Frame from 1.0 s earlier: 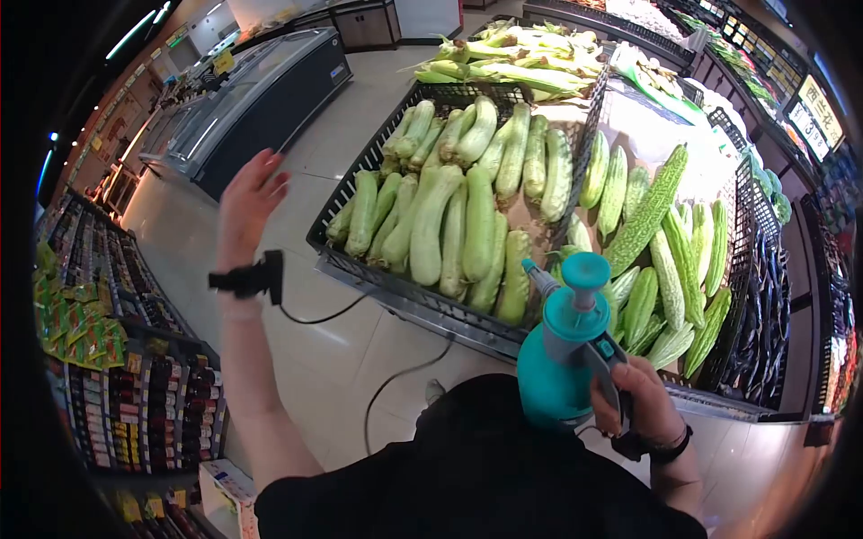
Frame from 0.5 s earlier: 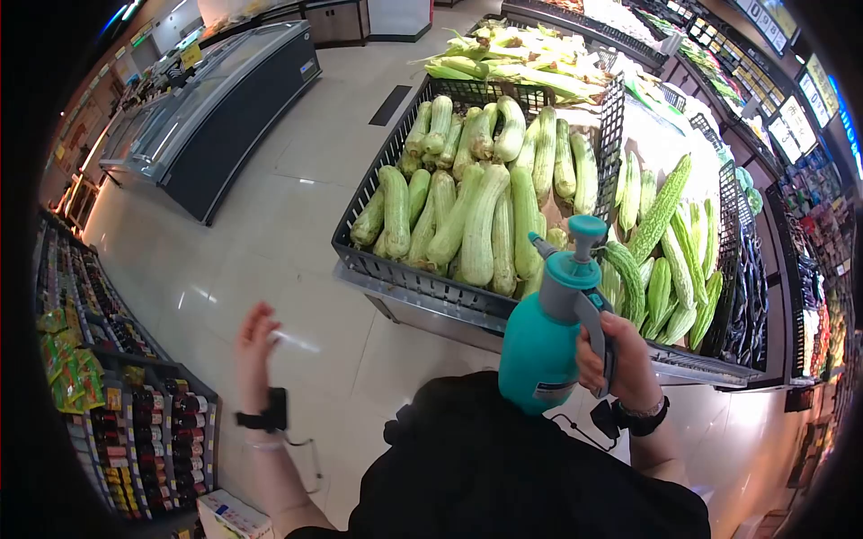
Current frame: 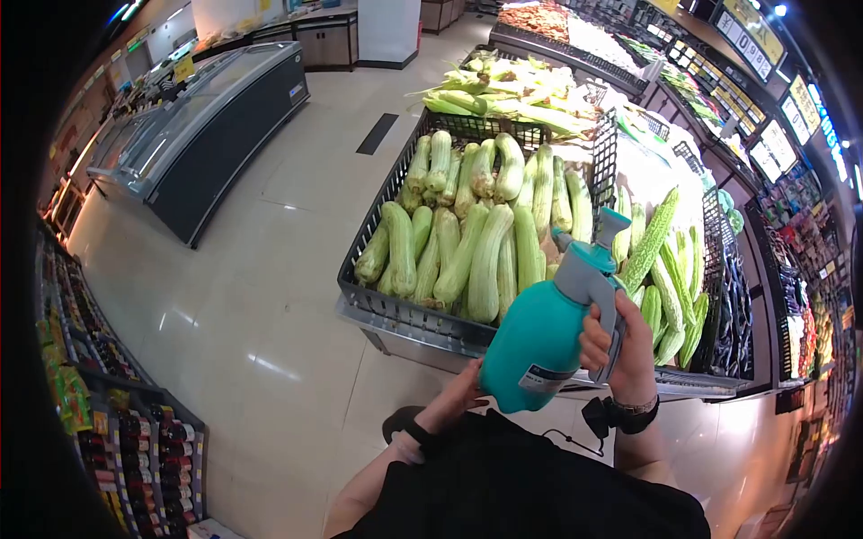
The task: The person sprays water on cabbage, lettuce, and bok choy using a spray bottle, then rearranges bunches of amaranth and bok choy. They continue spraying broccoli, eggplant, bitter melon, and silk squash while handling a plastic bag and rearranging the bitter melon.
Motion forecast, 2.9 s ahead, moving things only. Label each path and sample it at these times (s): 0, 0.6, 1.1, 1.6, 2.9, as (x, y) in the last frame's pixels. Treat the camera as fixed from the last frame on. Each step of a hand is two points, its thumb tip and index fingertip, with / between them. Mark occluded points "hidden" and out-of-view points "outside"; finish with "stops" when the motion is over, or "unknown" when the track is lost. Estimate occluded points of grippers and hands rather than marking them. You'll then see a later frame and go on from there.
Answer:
teal pump spray bottle: (546, 330) (512, 309) (468, 320) (478, 363) (306, 332)
left hand: (475, 362)/(496, 364) (467, 347)/(501, 351) (438, 362)/(468, 362) (440, 398)/(460, 399) (285, 361)/(321, 356)
right hand: (622, 295)/(597, 313) (570, 262)/(546, 291) (505, 261)/(488, 295) (518, 341)/(502, 367) (307, 377)/(319, 370)

